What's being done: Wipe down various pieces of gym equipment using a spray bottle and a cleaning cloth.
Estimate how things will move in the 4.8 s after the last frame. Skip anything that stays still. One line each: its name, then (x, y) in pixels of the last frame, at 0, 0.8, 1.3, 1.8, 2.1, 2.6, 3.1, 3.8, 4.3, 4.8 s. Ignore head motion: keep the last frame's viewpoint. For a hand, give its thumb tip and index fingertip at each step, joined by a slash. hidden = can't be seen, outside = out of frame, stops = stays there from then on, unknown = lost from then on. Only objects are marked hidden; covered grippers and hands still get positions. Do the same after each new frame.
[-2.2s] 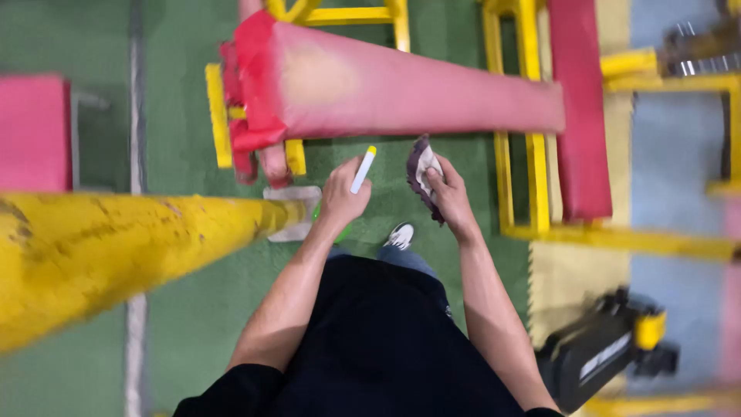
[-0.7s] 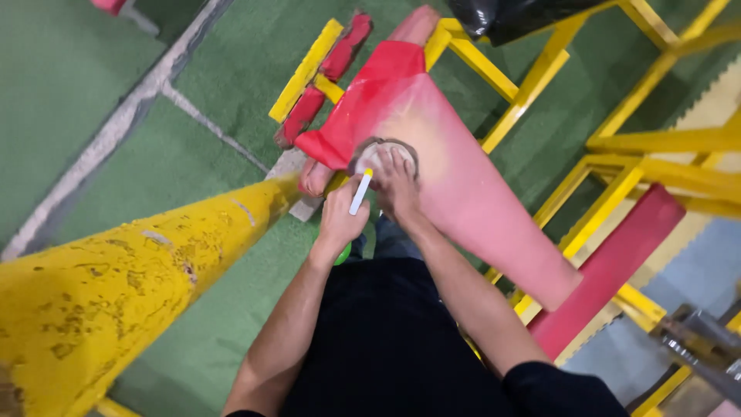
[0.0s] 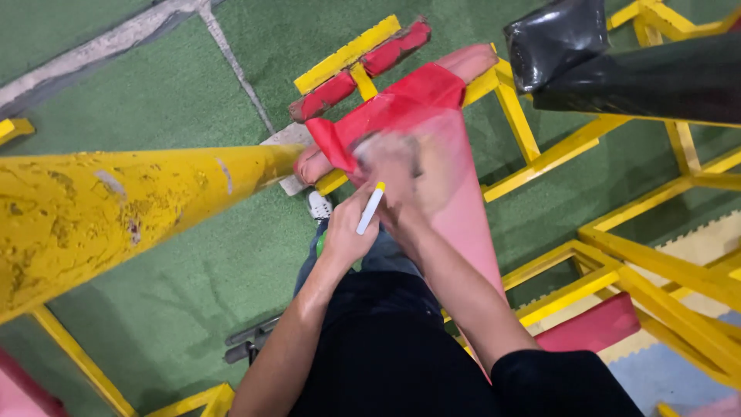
green spray bottle with white and yellow nozzle: (368, 215) (332, 215) (351, 173) (346, 168) (342, 169) (325, 188) (284, 214) (272, 222) (268, 221) (312, 215)
white and dark purple cleaning cloth: (382, 154) (369, 113) (409, 79) (401, 82) (389, 99) (429, 99) (321, 170) (299, 161) (299, 165) (382, 162)
left hand: (371, 214)/(374, 186) (333, 214)/(334, 184) (355, 172)/(365, 149) (354, 168)/(354, 159) (350, 169)/(352, 153) (332, 188)/(331, 166) (293, 211)/(292, 197) (283, 218)/(283, 203) (277, 216)/(279, 198) (320, 216)/(321, 191)
right hand: (381, 159)/(385, 131) (361, 133)/(359, 114) (404, 92)/(401, 66) (403, 93)/(393, 83) (382, 115)/(380, 107) (416, 117)/(420, 96) (315, 190)/(306, 172) (294, 198)/(288, 179) (294, 189)/(287, 172) (367, 176)/(368, 151)

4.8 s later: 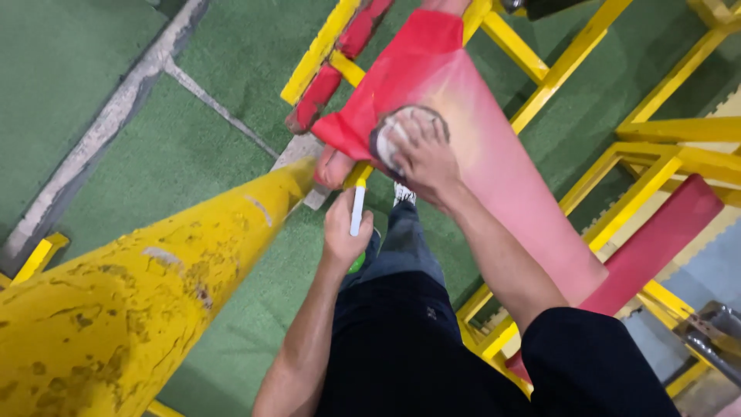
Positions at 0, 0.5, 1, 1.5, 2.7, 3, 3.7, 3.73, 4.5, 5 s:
green spray bottle with white and yellow nozzle: (358, 215) (379, 198) (359, 223) (298, 317) (22, 276) outside outside outside outside outside
white and dark purple cleaning cloth: (405, 136) (393, 144) (363, 177) (287, 281) (74, 218) (63, 159) (68, 99) (75, 101) (244, 42) (308, 36)
left hand: (367, 214)/(358, 188) (384, 196)/(374, 170) (364, 216)/(351, 196) (304, 312)/(293, 298) (24, 274)/outside outside outside outside outside outside
right hand: (395, 156)/(386, 130) (395, 164)/(386, 137) (367, 172)/(358, 161) (294, 283)/(285, 270) (71, 212)/(76, 187) (61, 161)/(76, 136) (68, 102)/(91, 88) (75, 106)/(98, 93) (238, 48)/(263, 47) (304, 37)/(327, 42)

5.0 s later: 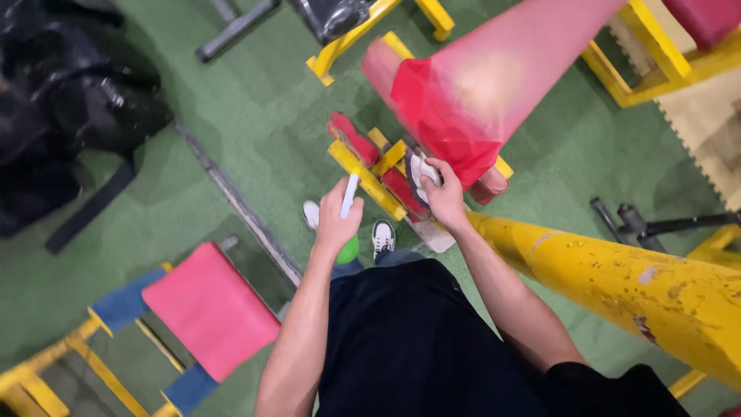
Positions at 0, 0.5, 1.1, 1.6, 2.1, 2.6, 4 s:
green spray bottle with white and yellow nozzle: (348, 204) (343, 106) (315, 81) (314, 70) (315, 83) (349, 96) (452, 164)
white and dark purple cleaning cloth: (421, 174) (409, 123) (369, 31) (370, 66) (392, 99) (409, 140) (504, 166)
left hand: (355, 200)/(356, 179) (347, 104)/(354, 88) (323, 79)/(331, 66) (320, 69)/(329, 55) (322, 83)/(330, 65) (356, 97)/(364, 77) (456, 168)/(467, 152)
right hand: (422, 176)/(427, 161) (408, 125)/(417, 113) (361, 46)/(365, 23) (367, 87)/(357, 68) (395, 114)/(387, 93) (411, 148)/(403, 131) (485, 174)/(501, 162)

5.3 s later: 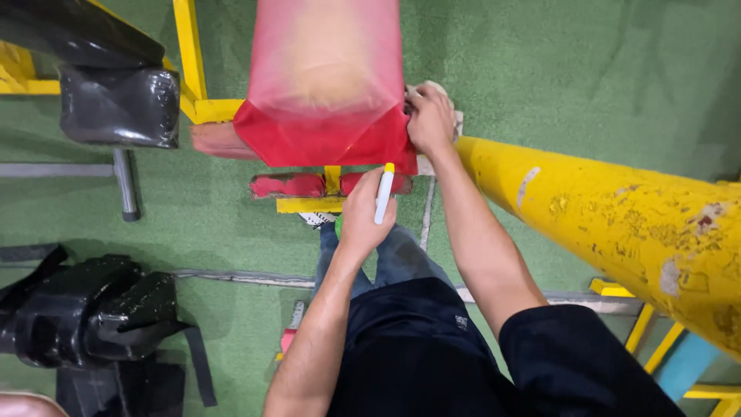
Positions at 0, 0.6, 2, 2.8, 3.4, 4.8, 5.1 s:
green spray bottle with white and yellow nozzle: (383, 198) (356, 197) (201, 246) (260, 255) (295, 234) (269, 245) (269, 242)
white and dark purple cleaning cloth: (428, 100) (421, 113) (172, 140) (237, 152) (322, 167) (273, 175) (280, 188)
left hand: (388, 198)/(383, 168) (362, 196)/(354, 168) (205, 244)/(189, 223) (263, 254)/(245, 238) (296, 231)/(295, 228) (271, 243)/(262, 229) (271, 240)/(261, 227)
right hand: (419, 107)/(410, 95) (428, 109)/(421, 105) (193, 164)/(171, 143) (252, 177)/(244, 167) (327, 172)/(323, 161) (263, 171)/(268, 173) (277, 192)/(279, 179)

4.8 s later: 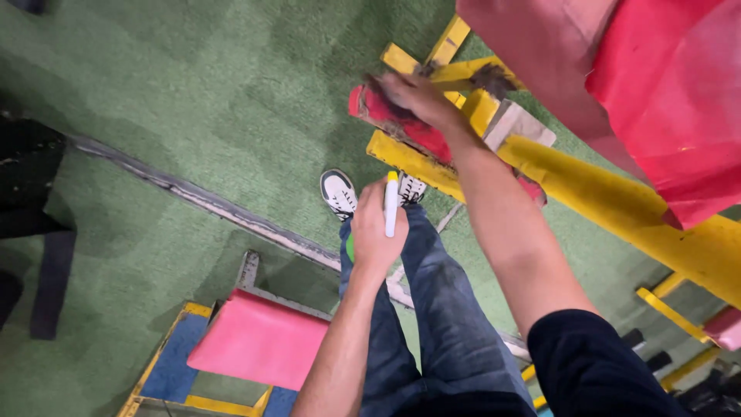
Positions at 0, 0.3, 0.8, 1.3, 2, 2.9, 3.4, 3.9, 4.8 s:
green spray bottle with white and yellow nozzle: (389, 208) (392, 205) (424, 207) (470, 206) (488, 207) (520, 214) (527, 223) (513, 223) (408, 233)
white and dark purple cleaning cloth: (394, 93) (432, 126) (446, 133) (481, 124) (486, 125) (498, 160) (491, 155) (493, 160) (382, 152)
left hand: (394, 207)/(387, 178) (398, 202)/(389, 174) (429, 205)/(421, 175) (475, 206)/(469, 174) (493, 204)/(486, 175) (525, 215)/(517, 185) (533, 224)/(529, 193) (518, 223)/(514, 195) (417, 233)/(402, 206)
right hand: (389, 78)/(382, 84) (429, 130)/(435, 110) (450, 128)/(451, 112) (479, 144)/(469, 121) (481, 125)/(492, 112) (500, 159)/(494, 154) (493, 151)/(490, 139) (484, 165)/(496, 140) (384, 180)/(367, 154)

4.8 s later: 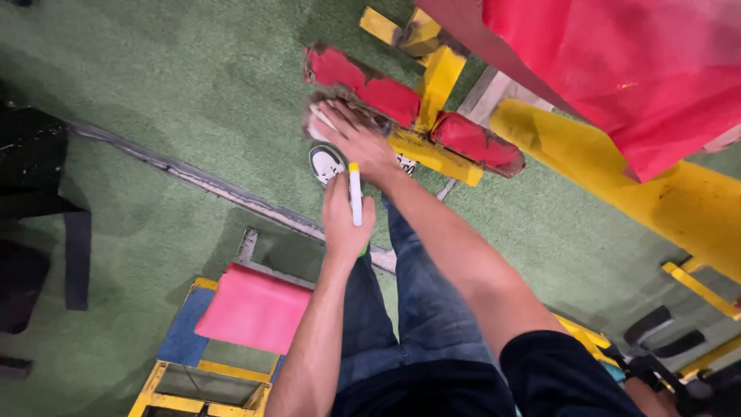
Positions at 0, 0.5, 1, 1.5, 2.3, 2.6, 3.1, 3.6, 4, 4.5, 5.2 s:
green spray bottle with white and yellow nozzle: (355, 198) (364, 193) (375, 196) (413, 228) (511, 393) outside outside outside outside outside outside
white and dark purple cleaning cloth: (333, 118) (411, 159) (447, 165) (489, 200) (600, 367) (661, 406) outside outside outside outside outside
left hand: (364, 198)/(348, 171) (372, 194)/(363, 167) (381, 197)/(377, 169) (421, 231)/(422, 196) (516, 399)/(546, 360) outside/(653, 415) outside outside outside outside outside
right hand: (340, 147)/(316, 120) (415, 188)/(392, 157) (454, 196)/(431, 164) (496, 234)/(501, 197) (595, 394)/(617, 361) outside/(680, 403) outside outside outside outside outside

